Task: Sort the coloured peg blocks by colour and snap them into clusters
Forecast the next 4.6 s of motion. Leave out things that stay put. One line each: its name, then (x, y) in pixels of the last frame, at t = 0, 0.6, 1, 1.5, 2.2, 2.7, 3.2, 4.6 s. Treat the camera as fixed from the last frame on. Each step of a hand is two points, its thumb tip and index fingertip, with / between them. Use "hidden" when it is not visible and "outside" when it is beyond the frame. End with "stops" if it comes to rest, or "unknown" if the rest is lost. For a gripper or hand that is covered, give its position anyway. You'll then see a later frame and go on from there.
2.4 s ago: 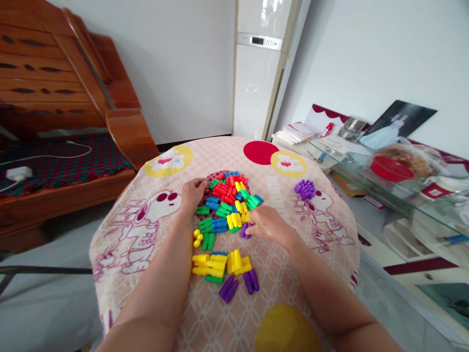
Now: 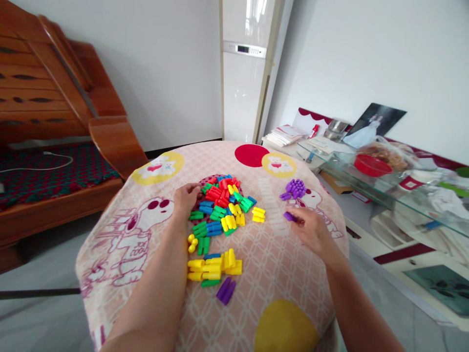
purple peg block: (290, 216) (306, 194) (305, 194) hidden hidden hidden hidden hidden
purple peg block: (226, 290) (226, 290) (226, 290) (226, 290) (226, 290) (226, 290) (223, 295) (315, 187)
right hand: (294, 223)/(285, 216) (311, 196)/(307, 192) (311, 194)/(307, 186) (284, 197)/(287, 198) (290, 193)/(291, 192) (285, 193)/(286, 193) (221, 308)/(226, 291) (315, 187)/(314, 181)

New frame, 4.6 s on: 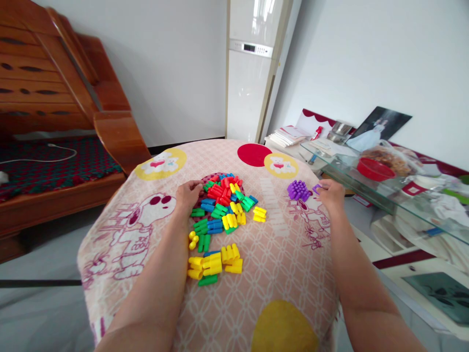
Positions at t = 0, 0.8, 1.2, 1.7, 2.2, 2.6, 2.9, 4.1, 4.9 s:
green peg block: (248, 203) (248, 203) (248, 203) (227, 203) (248, 186) (266, 182) stops
left hand: (202, 186)/(203, 183) (202, 186)/(203, 183) (201, 186)/(204, 183) (201, 187)/(204, 184) (201, 187)/(204, 184) (208, 193)/(209, 185) (209, 193)/(209, 188) (208, 183)/(210, 181) (201, 188)/(202, 186)
right hand: (317, 188)/(316, 183) (315, 179)/(310, 180) (269, 184)/(270, 191) (230, 215)/(235, 218) (252, 189)/(251, 190) (268, 186)/(268, 186) (270, 187)/(269, 187) (261, 188)/(261, 189) (267, 187)/(268, 188)

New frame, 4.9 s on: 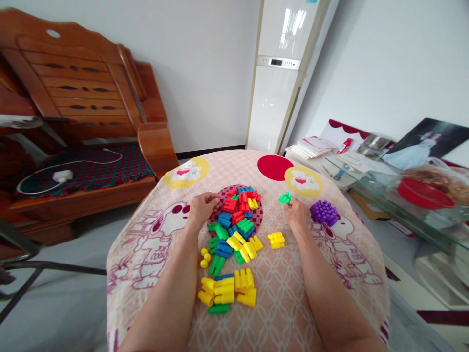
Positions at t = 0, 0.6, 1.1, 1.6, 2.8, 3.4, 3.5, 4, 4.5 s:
green peg block: (245, 227) (245, 227) (250, 213) (280, 202) (281, 203) hidden hidden hidden hidden
green peg block: (221, 232) (221, 232) (221, 232) (221, 232) (217, 231) (296, 205) (295, 209) (298, 204) (292, 198)
right hand: (287, 204)/(288, 205) (256, 216)/(263, 222) (255, 216)/(255, 218) (279, 208)/(283, 209) (216, 240)/(222, 241) (300, 197)/(301, 202) (299, 200)/(301, 205) (301, 207)/(301, 209) (297, 199)/(294, 198)

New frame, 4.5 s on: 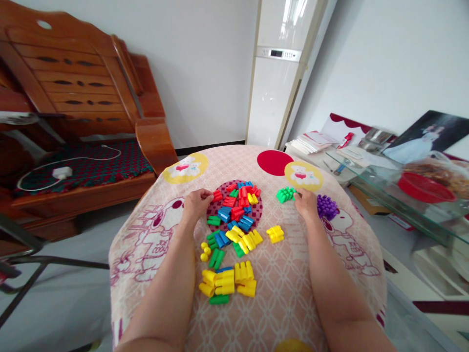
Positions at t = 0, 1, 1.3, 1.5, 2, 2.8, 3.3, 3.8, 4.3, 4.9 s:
green peg block: (239, 249) (239, 249) (239, 249) (238, 248) (272, 196) (297, 203) (291, 202) (287, 201) hidden hidden
yellow peg block: (234, 235) (243, 241) (246, 243) stops
right hand: (296, 194)/(293, 193) (235, 237)/(235, 242) (245, 235)/(246, 238) (245, 248)/(243, 250) (272, 206)/(272, 203) (300, 208)/(299, 208) (294, 202)/(294, 200) (291, 197)/(295, 192) (213, 251)/(217, 254) (217, 242)/(217, 243)

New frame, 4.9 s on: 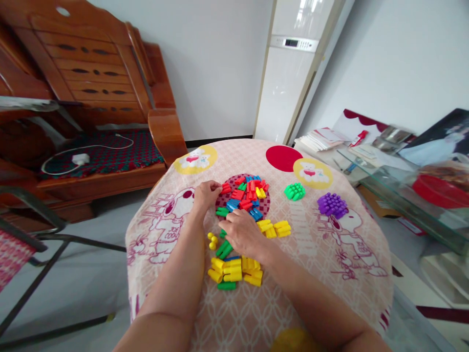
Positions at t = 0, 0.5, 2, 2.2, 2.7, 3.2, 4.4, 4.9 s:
green peg block: (223, 233) (275, 190) hidden hidden hidden hidden hidden hidden
green peg block: (242, 187) (242, 187) hidden (241, 186) (304, 179) (302, 188) hidden hidden
green peg block: (222, 211) (222, 211) (222, 211) (222, 211) (222, 211) (222, 211) (256, 188) (305, 191)
right hand: (225, 232)/(225, 233) (282, 189)/(276, 186) (243, 185)/(243, 188) (240, 187)/(240, 185) (306, 178)/(304, 174) (308, 184)/(303, 186) (256, 193)/(251, 183) (310, 195)/(306, 187)

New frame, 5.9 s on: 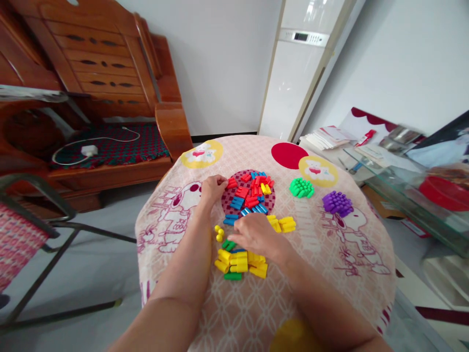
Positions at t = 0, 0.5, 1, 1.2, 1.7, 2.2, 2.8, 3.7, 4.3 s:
green peg block: (229, 244) (260, 202) (294, 204) (295, 204) (309, 196) (305, 195) hidden hidden hidden
green peg block: (233, 276) (233, 276) (233, 276) (233, 276) (233, 276) (233, 276) (233, 276) (256, 209) (303, 189)
yellow peg block: (238, 262) (238, 262) (238, 262) (238, 262) (238, 262) (238, 262) (233, 253) (234, 229) (234, 229)
right hand: (231, 237)/(240, 237) (262, 207)/(258, 202) (300, 205)/(295, 202) (298, 206)/(295, 206) (313, 196)/(313, 194) (306, 194)/(310, 191) (239, 254)/(239, 261) (254, 212)/(259, 219) (302, 194)/(300, 196)

